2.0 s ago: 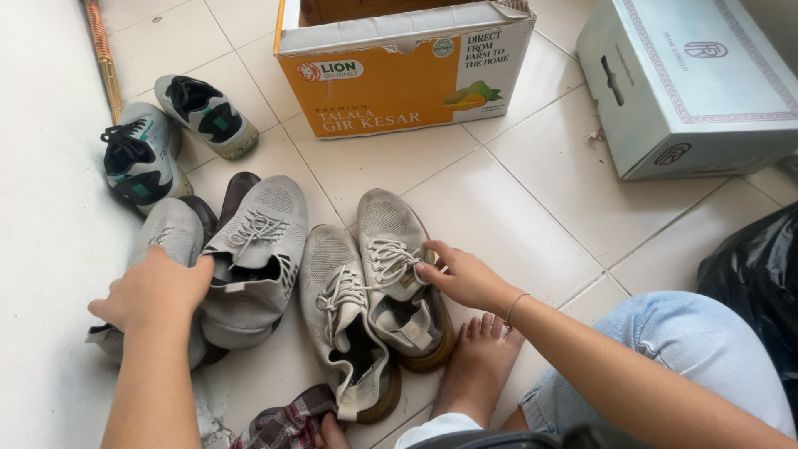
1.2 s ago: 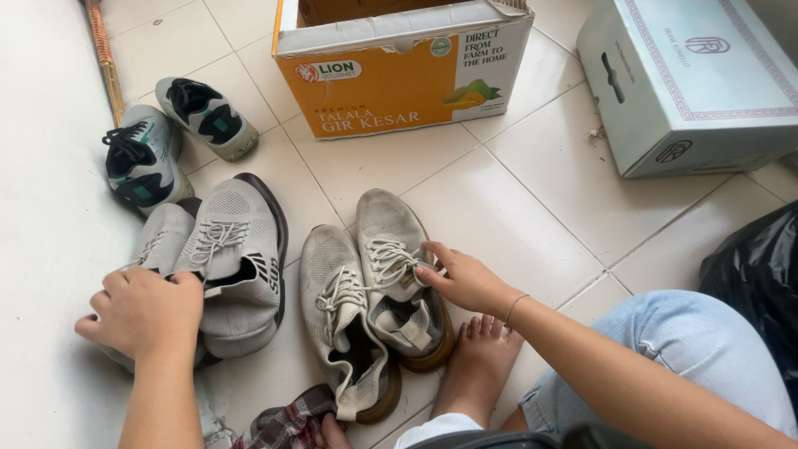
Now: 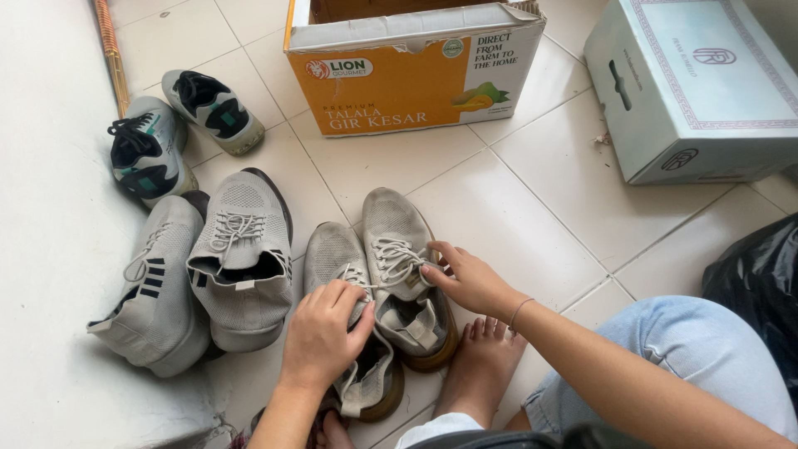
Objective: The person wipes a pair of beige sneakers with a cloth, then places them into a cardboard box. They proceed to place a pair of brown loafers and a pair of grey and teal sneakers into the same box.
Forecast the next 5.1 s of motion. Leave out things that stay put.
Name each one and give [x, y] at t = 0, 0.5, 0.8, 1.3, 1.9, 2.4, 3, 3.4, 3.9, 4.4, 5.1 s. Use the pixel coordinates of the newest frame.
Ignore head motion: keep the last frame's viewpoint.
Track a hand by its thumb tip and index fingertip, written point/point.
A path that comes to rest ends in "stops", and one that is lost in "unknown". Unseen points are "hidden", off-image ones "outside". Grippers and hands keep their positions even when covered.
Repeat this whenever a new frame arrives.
orange cardboard box: [411, 59] [411, 59] [411, 59] [417, 63] [475, 100] [546, 110] [439, 219] [440, 213] [436, 210] [426, 201] [426, 201]
pair of beige sneakers: [382, 299] [381, 295] [381, 294] [378, 282] [378, 280] [321, 147] [461, 139] [441, 162] [428, 193] [420, 217] [413, 222]
left hand: [372, 307]/[362, 299] [426, 319]/[401, 322] [417, 338]/[372, 342] [419, 339]/[386, 311] [373, 302]/[366, 303] [238, 195]/[212, 179] [410, 147]/[414, 132] [389, 173]/[388, 159] [368, 214]/[362, 215] [379, 224]/[380, 216] [398, 212]/[399, 206]
right hand: [424, 270]/[429, 246] [425, 270]/[428, 246] [444, 208]/[447, 200] [427, 81]/[439, 18] [477, 153]/[493, 108] [489, 168]/[509, 129] [469, 310]/[477, 246] [464, 308]/[474, 246] [462, 310]/[470, 248] [433, 191]/[448, 169] [423, 217]/[409, 177]

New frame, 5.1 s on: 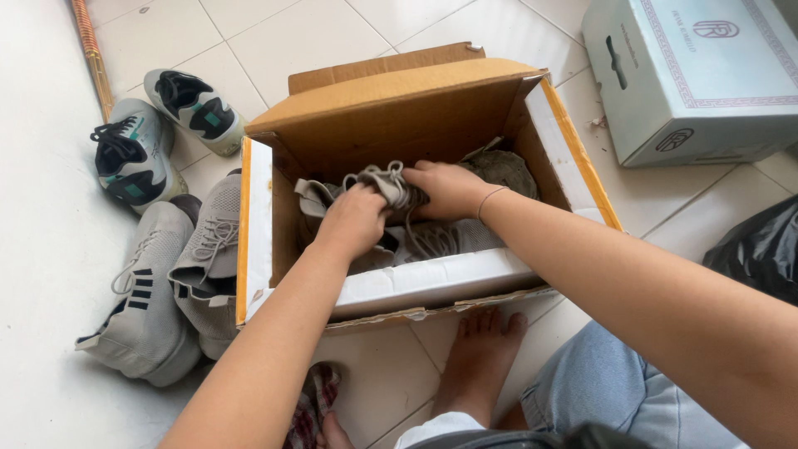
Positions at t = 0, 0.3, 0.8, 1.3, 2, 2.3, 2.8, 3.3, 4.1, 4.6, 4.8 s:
left hand: [389, 210]/[389, 204] [391, 201]/[378, 187] [392, 238]/[379, 227] [357, 244]/[345, 236] [377, 219]/[356, 215] [380, 249]/[368, 238] [366, 202]/[368, 183] [364, 203]/[360, 193] [370, 224]/[352, 175] [372, 221]/[354, 176] [364, 195]/[359, 188]
right hand: [415, 213]/[399, 173] [414, 190]/[407, 166] [424, 197]/[432, 170] [469, 231]/[491, 213] [461, 197]/[479, 176] [473, 173]/[473, 157] [465, 200]/[467, 180] [469, 198]/[479, 196] [473, 243]/[501, 229] [475, 247]/[492, 231] [470, 212]/[488, 209]

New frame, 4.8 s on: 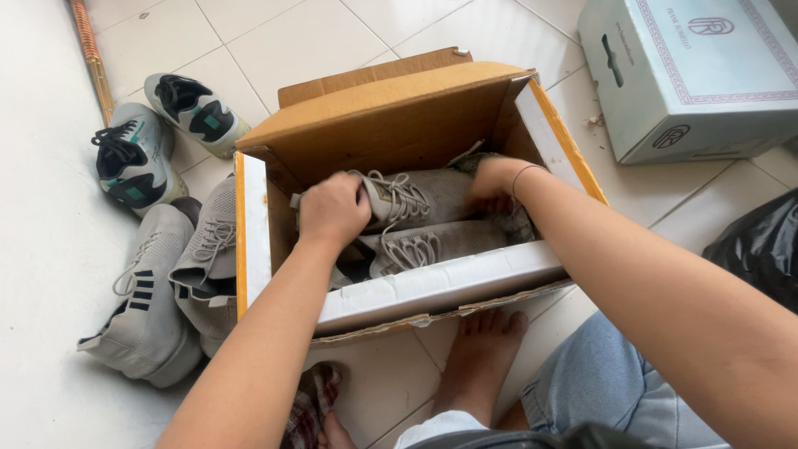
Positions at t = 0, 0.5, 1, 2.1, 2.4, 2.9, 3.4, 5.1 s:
pair of grey knit sneakers with black stripes: [175, 283] [175, 283] [175, 283] [175, 283] [175, 283] [175, 283] [175, 283] [268, 119]
left hand: [363, 194]/[358, 187] [350, 210]/[345, 178] [351, 213]/[342, 194] [349, 184]/[350, 142] [407, 245]/[370, 198] [386, 240]/[369, 182] [392, 210]/[366, 180] [149, 106]/[163, 47]
right hand: [469, 210]/[487, 206] [474, 238]/[484, 228] [472, 249]/[489, 234] [445, 187]/[461, 181] [464, 244]/[430, 190] [469, 239]/[429, 193] [463, 237]/[429, 191] [521, 31]/[464, 57]

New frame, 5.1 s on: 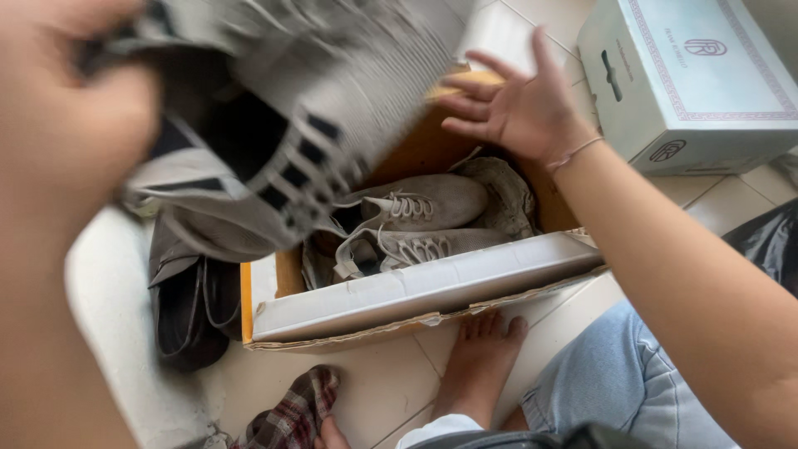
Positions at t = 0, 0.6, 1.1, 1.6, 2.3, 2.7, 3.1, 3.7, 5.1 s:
pair of grey knit sneakers with black stripes: [293, 112] [429, 205] [413, 207] [401, 167] [474, 234] [457, 229] [391, 191] [403, 211] [415, 187]
left hand: [171, 92]/[190, 32] [342, 177]/[362, 161] [379, 190]/[381, 183] outside [420, 212]/[441, 177] [410, 202]/[419, 177] [381, 192]/[375, 167] [381, 277]/[350, 176] [341, 184]/[322, 149]
right hand: [535, 41]/[475, 64] [451, 168]/[447, 126] [403, 210]/[379, 141] [415, 106]/[376, 100] [512, 199]/[487, 208] [466, 200]/[501, 178] [460, 159]/[442, 156] [474, 190]/[463, 182] [465, 188]/[455, 156]

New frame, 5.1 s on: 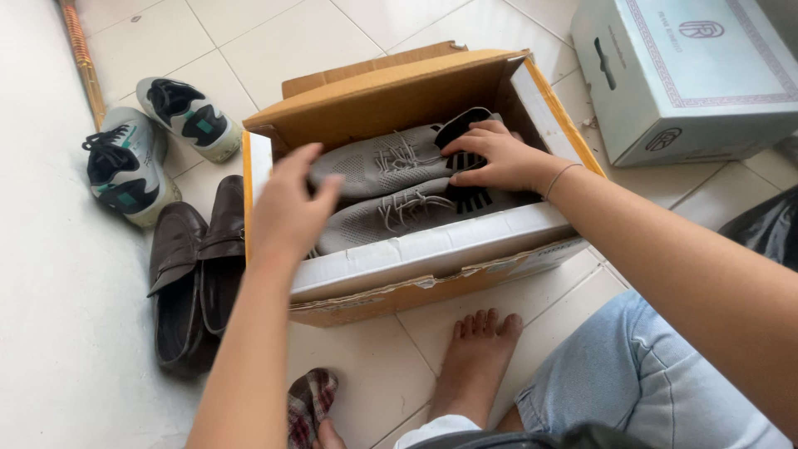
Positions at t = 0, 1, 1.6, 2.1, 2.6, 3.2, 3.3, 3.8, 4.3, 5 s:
pair of grey knit sneakers with black stripes: [405, 187] [451, 155] stops
pair of brown loafers: [202, 272] [89, 123] [435, 164] [426, 158] [393, 175] [395, 180] [394, 174] [383, 168] stops
left hand: [328, 189]/[307, 154] [94, 207]/[78, 200] [356, 157]/[361, 144] [349, 167]/[355, 157] [385, 221]/[359, 160] [385, 239]/[355, 154] [385, 235]/[354, 146] [190, 65]/[181, 67] [219, 157]/[204, 136] [230, 150]/[192, 140]
right hand: [454, 186]/[444, 154] [456, 182]/[448, 159] [560, 45]/[489, 68] [536, 59]/[501, 59] [422, 202]/[428, 136] unknown

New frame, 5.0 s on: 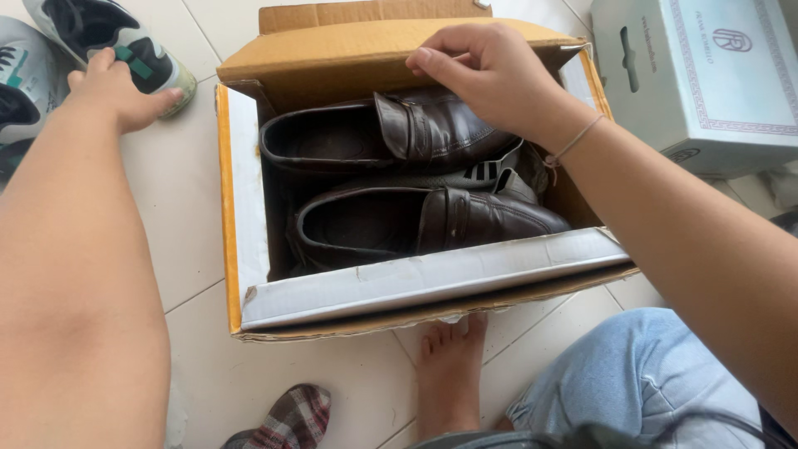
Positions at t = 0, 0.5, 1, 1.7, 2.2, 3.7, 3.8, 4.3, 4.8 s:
grey and teal sneaker: [115, 47] [101, 46] [126, 54] [209, 218] [209, 218] [312, 100] [405, 141] [419, 149] [414, 154]
grey and teal sneaker: [22, 90] [22, 90] [22, 90] [26, 106] [88, 175] hidden [398, 26] [419, 34] [424, 41]
left hand: [180, 99]/[122, 77] [174, 99]/[119, 55] [174, 101]/[110, 56] [86, 167]/outside [144, 219]/[114, 192] [139, 63]/outside [271, 87]/[289, 41] [335, 90]/[362, 62] [334, 100]/[361, 73]
right hand: [416, 59]/[413, 62] [418, 75]/[417, 82] unknown

